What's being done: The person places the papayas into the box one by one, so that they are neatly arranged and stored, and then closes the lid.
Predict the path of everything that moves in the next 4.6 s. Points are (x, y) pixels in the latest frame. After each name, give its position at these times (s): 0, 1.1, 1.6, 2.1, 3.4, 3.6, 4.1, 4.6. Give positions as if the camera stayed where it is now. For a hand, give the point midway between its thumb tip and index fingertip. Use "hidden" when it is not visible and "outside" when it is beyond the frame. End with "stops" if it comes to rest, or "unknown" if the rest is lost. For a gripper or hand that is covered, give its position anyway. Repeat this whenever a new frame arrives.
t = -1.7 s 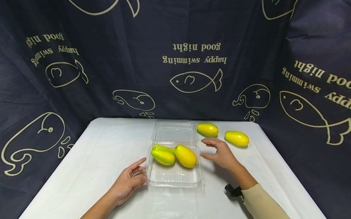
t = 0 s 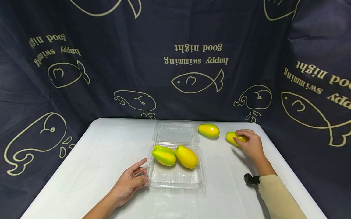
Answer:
yellow-green papaya: (236, 139) (238, 139) (238, 139) (238, 139) (237, 142) (239, 143) (236, 145) (231, 148)
right hand: (237, 137) (239, 136) (239, 137) (240, 137) (241, 141) (242, 142) (240, 145) (235, 148)

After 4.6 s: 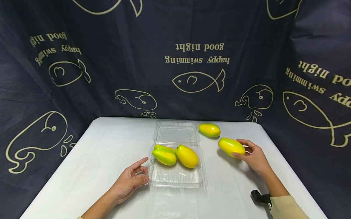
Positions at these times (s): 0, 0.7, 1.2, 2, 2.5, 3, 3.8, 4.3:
yellow-green papaya: (232, 148) (226, 151) (224, 154) (218, 158) (214, 160) (208, 163) (197, 166) (192, 166)
right hand: (236, 148) (230, 152) (228, 155) (222, 159) (218, 161) (212, 163) (202, 166) (197, 166)

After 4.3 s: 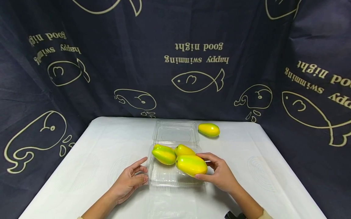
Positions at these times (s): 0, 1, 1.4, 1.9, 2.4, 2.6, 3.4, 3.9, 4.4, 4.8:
yellow-green papaya: (191, 165) (181, 167) (178, 167) (175, 168) (173, 167) (172, 167) (167, 168) (165, 168) stops
right hand: (196, 166) (186, 168) (182, 168) (179, 169) (176, 168) (175, 167) (170, 169) (169, 170) stops

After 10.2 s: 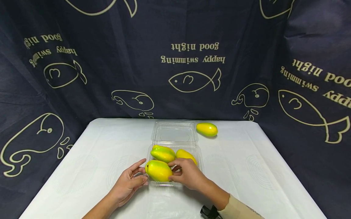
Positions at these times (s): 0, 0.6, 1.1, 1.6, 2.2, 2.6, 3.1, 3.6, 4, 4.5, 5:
right hand: (168, 175) (169, 174) (170, 174) (172, 171) (177, 165) (184, 157) (193, 148) (201, 140) (206, 135) (211, 130) (213, 129)

